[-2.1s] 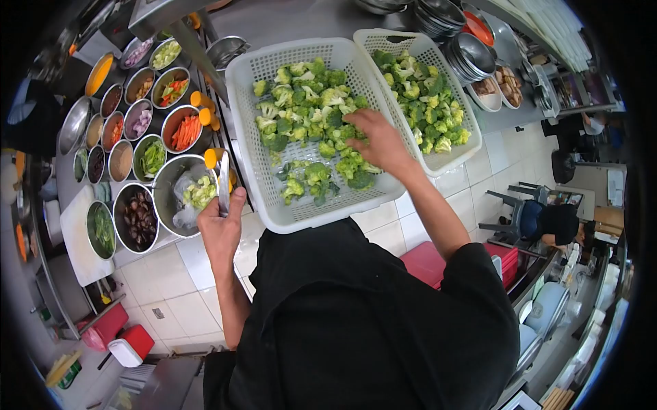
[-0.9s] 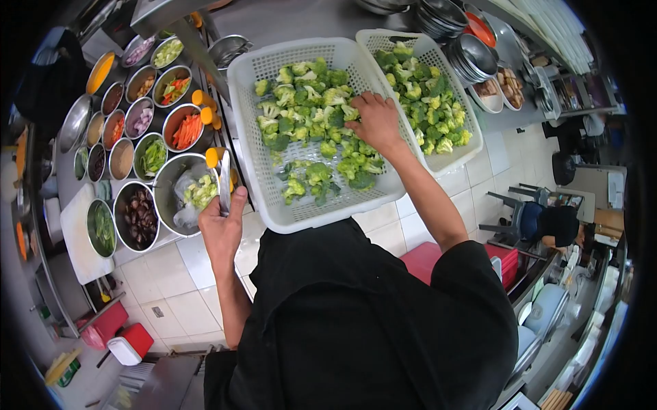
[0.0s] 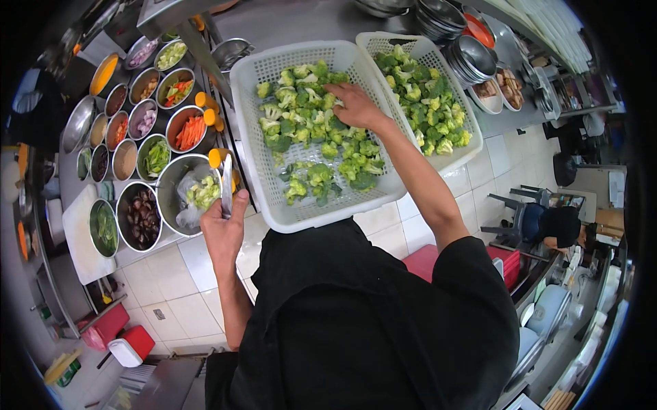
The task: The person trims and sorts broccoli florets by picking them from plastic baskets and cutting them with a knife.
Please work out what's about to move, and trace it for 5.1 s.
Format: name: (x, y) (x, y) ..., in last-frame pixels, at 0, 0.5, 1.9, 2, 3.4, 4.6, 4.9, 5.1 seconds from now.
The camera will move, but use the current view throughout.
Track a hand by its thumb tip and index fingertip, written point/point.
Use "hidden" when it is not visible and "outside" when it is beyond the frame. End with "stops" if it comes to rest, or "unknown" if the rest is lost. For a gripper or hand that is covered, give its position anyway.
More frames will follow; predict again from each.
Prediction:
small steel knife: (227, 186) (221, 189) (225, 181) (225, 182) (254, 178) (248, 182) (253, 179) (245, 182)
broccoli floret with pale stem: hidden (333, 99) (336, 139) (334, 138) (341, 129) (305, 156) (332, 131) (406, 71)
left hand: (242, 192)/(238, 213) (238, 195)/(235, 213) (240, 187)/(237, 205) (240, 187)/(237, 205) (267, 186)/(257, 202) (260, 188)/(252, 207) (266, 185)/(259, 199) (260, 187)/(253, 206)
right hand: (337, 110)/(329, 87) (338, 93)/(334, 100) (335, 146)/(340, 131) (333, 145)/(339, 130) (363, 104)/(340, 110) (319, 152)/(301, 138) (355, 123)/(334, 116) (415, 72)/(406, 72)

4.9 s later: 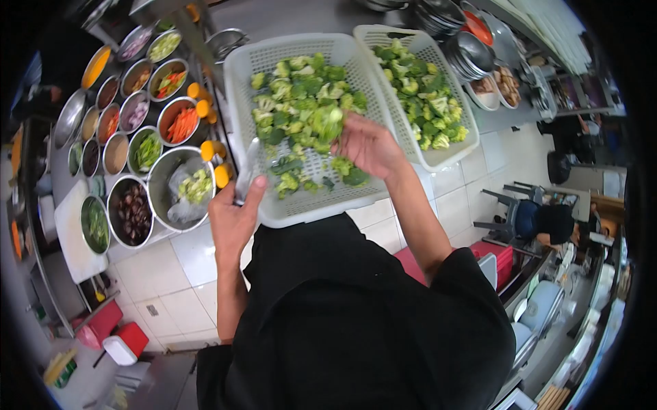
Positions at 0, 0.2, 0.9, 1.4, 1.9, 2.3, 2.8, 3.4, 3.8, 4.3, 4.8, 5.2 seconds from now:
small steel knife: (246, 172) (239, 175) (234, 175) (248, 161) (252, 157) (237, 161) (245, 159) (264, 158) (264, 163) (242, 172) stops
broccoli floret with pale stem: (328, 123) (405, 64) hidden hidden hidden hidden hidden hidden hidden hidden hidden hidden
broccoli floret: hidden hidden hidden hidden hidden hidden (368, 142) (395, 140) (391, 128) (412, 100) hidden hidden
broccoli floret: hidden hidden hidden hidden hidden hidden hidden hidden hidden hidden (357, 160) (346, 135)
left hand: (260, 178)/(253, 193) (254, 181)/(247, 200) (250, 179)/(240, 199) (263, 167)/(257, 179) (268, 165)/(259, 177) (255, 170)/(250, 177) (263, 166)/(256, 175) (279, 169)/(265, 181) (281, 173)/(266, 190) (259, 180)/(250, 193) (256, 181)/(247, 195) (255, 184)/(245, 198)
right hand: (352, 116)/(331, 108) (414, 66)/(405, 66) (343, 154)/(349, 140) (353, 178)/(359, 159) (353, 174)/(352, 170) (353, 177)/(353, 171) (384, 147)/(367, 126) (412, 128)/(388, 118) (410, 117)/(391, 107) (399, 104)/(412, 82) (370, 160)/(358, 143) (359, 131)/(354, 125)

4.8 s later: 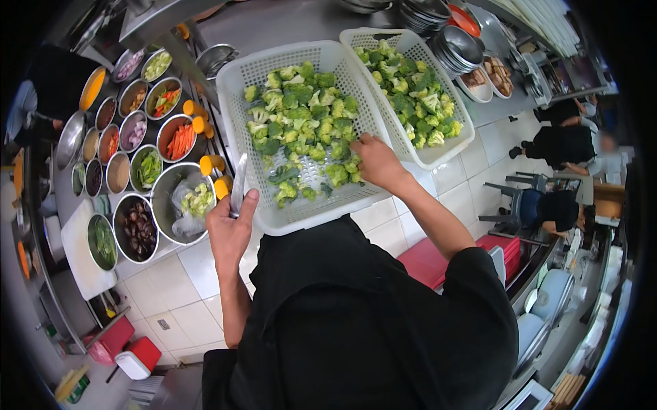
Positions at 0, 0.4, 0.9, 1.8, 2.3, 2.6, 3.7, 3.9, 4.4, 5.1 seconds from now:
broccoli floret: (352, 164) (338, 140) (417, 84) hidden hidden hidden hidden hidden hidden hidden
round broccoli floret: hidden (334, 168) (334, 168) (334, 168) (334, 168) (334, 168) (334, 168) (333, 169) (413, 70) hidden
right hand: (366, 163)/(352, 147) (350, 136)/(345, 130) (406, 90)/(420, 72) (360, 151)/(356, 128) (368, 146)/(368, 144) (390, 115)/(392, 112) (364, 116)/(367, 91) (339, 177)/(330, 158) (403, 84)/(421, 66) (342, 124)/(338, 107)

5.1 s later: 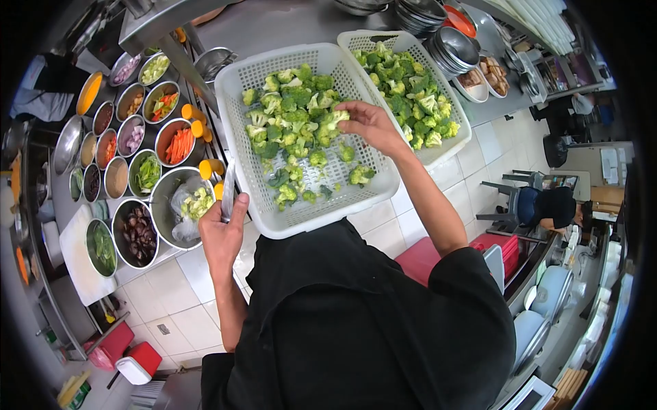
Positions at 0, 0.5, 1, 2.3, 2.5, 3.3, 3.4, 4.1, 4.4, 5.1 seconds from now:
small steel knife: (228, 191) (231, 188) (231, 187) (238, 185) (231, 190) (234, 185) (236, 184) (234, 187) (237, 187) (243, 186)
broccoli floret: hidden hidden hidden hidden hidden hidden hidden (342, 106) (409, 59) hidden
left hand: (244, 195)/(237, 214) (247, 194)/(241, 212) (248, 192)/(242, 211) (254, 191)/(248, 206) (248, 195)/(243, 212) (250, 190)/(245, 207) (251, 189)/(246, 204) (251, 192)/(245, 210) (255, 194)/(249, 208) (260, 192)/(253, 202)
right hand: (341, 127)/(337, 110) (403, 64)/(414, 52) (363, 182)/(348, 170) (327, 111)/(315, 88) (324, 115)/(315, 95) (376, 85)/(383, 65) (347, 111)/(343, 88) (358, 94)/(347, 93) (419, 53)/(416, 53) (326, 133)/(315, 104)

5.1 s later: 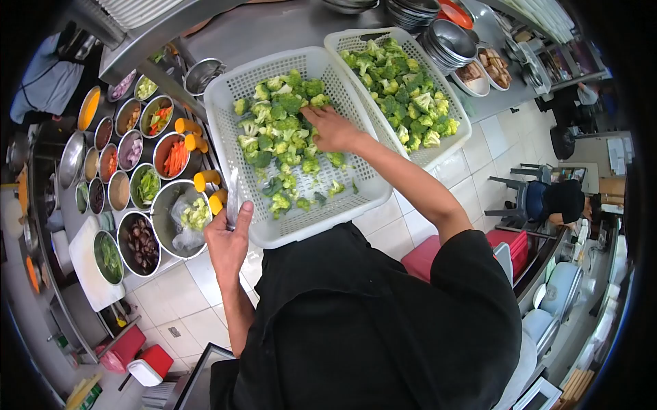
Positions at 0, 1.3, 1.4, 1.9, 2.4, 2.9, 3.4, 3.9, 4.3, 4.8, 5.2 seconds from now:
pair of broccoli florets: hidden (327, 117) (332, 116) (359, 111) (405, 123) hidden hidden hidden hidden hidden hidden
pair of broccoli florets: hidden hidden hidden hidden hidden hidden hidden (312, 108) (317, 118) (371, 81) hidden
left hand: (248, 204)/(244, 214) (241, 204)/(239, 217) (243, 204)/(239, 216) (245, 204)/(242, 216) (244, 204)/(241, 212) (249, 201)/(245, 214) (237, 210)/(234, 226) (237, 208)/(233, 228) (240, 204)/(237, 219) stops
right hand: (318, 138)/(305, 110) (350, 102)/(313, 107) (353, 102)/(317, 108) (379, 99)/(343, 101) (419, 110)/(423, 116) (298, 138)/(296, 104) (286, 137)/(280, 102) (328, 100)/(302, 89) (345, 107)/(298, 91) (392, 85)/(361, 68) (338, 113)/(341, 87)

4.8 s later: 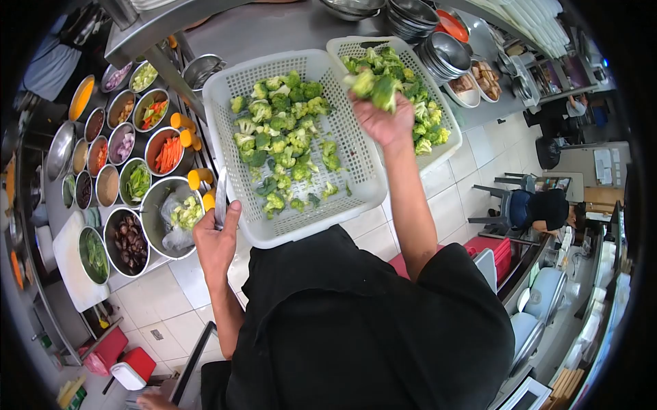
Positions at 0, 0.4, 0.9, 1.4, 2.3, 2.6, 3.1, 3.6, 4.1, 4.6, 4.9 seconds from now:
small steel knife: (221, 199) (224, 198) (219, 207) (221, 206) (272, 161) (268, 164) (253, 169) (237, 182) stops
large dark broccoli floret: hidden hidden (302, 141) (318, 115) (322, 134) (350, 106) hidden hidden hidden hidden hidden
broccoli floret: hidden hidden hidden hidden hidden hidden hidden hidden (348, 123) (405, 62) hidden
left hand: (237, 203)/(231, 222) (238, 202)/(234, 219) (234, 211)/(230, 227) (236, 212)/(231, 226) (286, 173)/(267, 195) (282, 175)/(264, 196) (271, 178)/(256, 200) (254, 191)/(245, 210) (260, 190)/(249, 210) stops
right hand: (393, 93)/(365, 74) (338, 117)/(343, 92) (298, 153)/(300, 136) (333, 104)/(316, 108) (336, 128)/(314, 136) (370, 102)/(348, 102) (343, 79)/(341, 67) (314, 113)/(306, 85) (371, 114)/(340, 91) (418, 71)/(416, 62) (368, 86)/(364, 72)

